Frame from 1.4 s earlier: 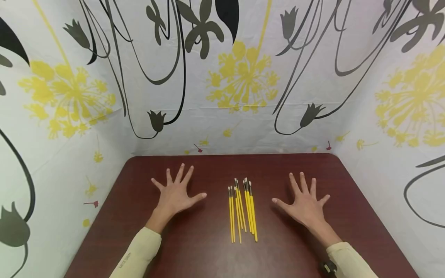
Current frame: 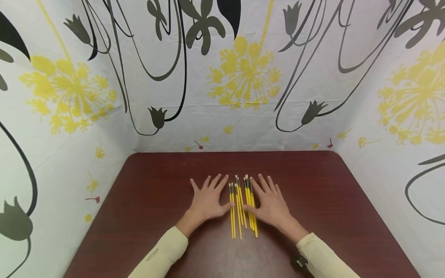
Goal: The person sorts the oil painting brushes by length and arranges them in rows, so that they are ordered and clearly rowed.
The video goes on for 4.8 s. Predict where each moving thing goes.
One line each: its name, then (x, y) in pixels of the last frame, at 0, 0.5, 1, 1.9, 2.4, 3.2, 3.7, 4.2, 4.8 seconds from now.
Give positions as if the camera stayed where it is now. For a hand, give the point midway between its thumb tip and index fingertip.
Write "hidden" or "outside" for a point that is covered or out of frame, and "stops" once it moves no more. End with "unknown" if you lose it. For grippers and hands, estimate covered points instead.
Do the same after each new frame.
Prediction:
thin yellow paintbrush: (232, 211) (232, 211) (232, 211) (232, 211) (231, 211) (228, 207) (224, 193) (221, 180) (217, 170)
thin yellow paintbrush: (242, 202) (242, 202) (242, 202) (242, 202) (241, 201) (241, 200) (238, 189) (230, 179) (222, 171)
left hand: (235, 189) (233, 189) (232, 197) (229, 204) (231, 204) (229, 201) (226, 187) (222, 175) (219, 165)
right hand: (252, 192) (247, 195) (247, 199) (249, 204) (249, 206) (249, 203) (244, 193) (236, 183) (228, 174)

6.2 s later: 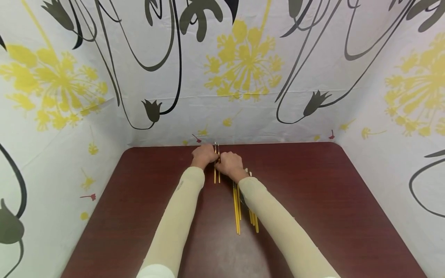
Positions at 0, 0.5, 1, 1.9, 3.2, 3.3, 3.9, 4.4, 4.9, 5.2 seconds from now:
left hand: (219, 157) (219, 159) (217, 160) (227, 157) (233, 194) (233, 195) (232, 196) (237, 198) stops
right hand: (225, 166) (226, 166) (226, 166) (230, 163) (245, 197) (245, 198) (246, 202) (248, 205) (250, 207) (250, 208)

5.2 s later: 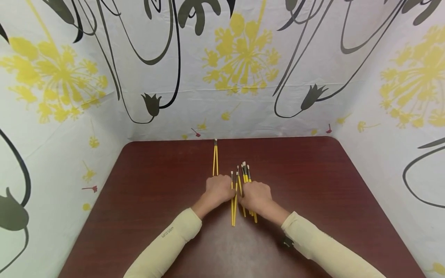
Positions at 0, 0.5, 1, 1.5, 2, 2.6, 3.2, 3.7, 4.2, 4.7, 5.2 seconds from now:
thin yellow paintbrush: (232, 198) (231, 198) (228, 192) (222, 172) (220, 162) (220, 158) stops
thin yellow paintbrush: (241, 192) (240, 192) (239, 186) (231, 173) (228, 162) (225, 157) stops
left hand: (234, 191) (235, 192) (230, 187) (224, 169) (222, 159) (223, 153) stops
right hand: (248, 200) (246, 201) (246, 196) (240, 185) (234, 172) (230, 166) stops

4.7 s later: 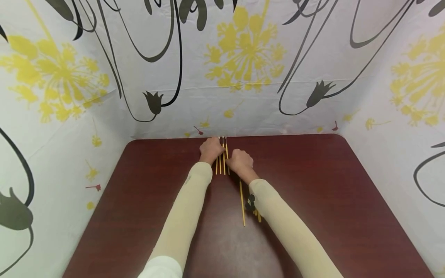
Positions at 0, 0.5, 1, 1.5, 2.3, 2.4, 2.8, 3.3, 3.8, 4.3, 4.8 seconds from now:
left hand: (225, 150) (227, 149) (232, 153) (242, 163) (240, 189) stops
right hand: (234, 163) (234, 165) (238, 168) (246, 181) (251, 188) (252, 188) (254, 190) stops

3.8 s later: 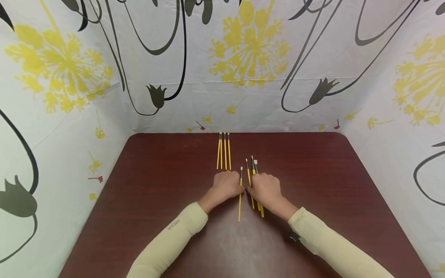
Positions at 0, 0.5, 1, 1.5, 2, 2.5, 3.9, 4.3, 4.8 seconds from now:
long thin yellow paintbrush: (241, 194) (240, 194) (239, 192) (238, 179) (235, 162) (236, 155) stops
medium yellow paintbrush: (250, 184) (249, 183) (248, 182) (247, 169) (244, 161) (241, 154) stops
left hand: (242, 188) (242, 188) (242, 187) (238, 175) (237, 159) (237, 151) (236, 144) (236, 145) (236, 148)
right hand: (255, 189) (257, 188) (255, 189) (254, 178) (251, 168) (247, 160) (245, 156) stops

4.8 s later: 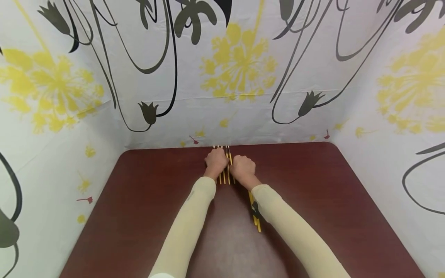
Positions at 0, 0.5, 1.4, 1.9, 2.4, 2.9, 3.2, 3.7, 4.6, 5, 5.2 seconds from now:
thick yellow paintbrush: (251, 198) (251, 198) (251, 198) (251, 198) (251, 198) (249, 199) (249, 199) (248, 199) (244, 199) (241, 198) (238, 196)
left hand: (230, 160) (228, 159) (246, 185) (250, 194) (250, 196) (250, 197) (248, 196) (249, 196) (249, 197) (244, 195) (240, 194)
right hand: (239, 168) (241, 172) (256, 193) (259, 199) (260, 202) (259, 203) (259, 204) (261, 204) (259, 203) (255, 199) (252, 198)

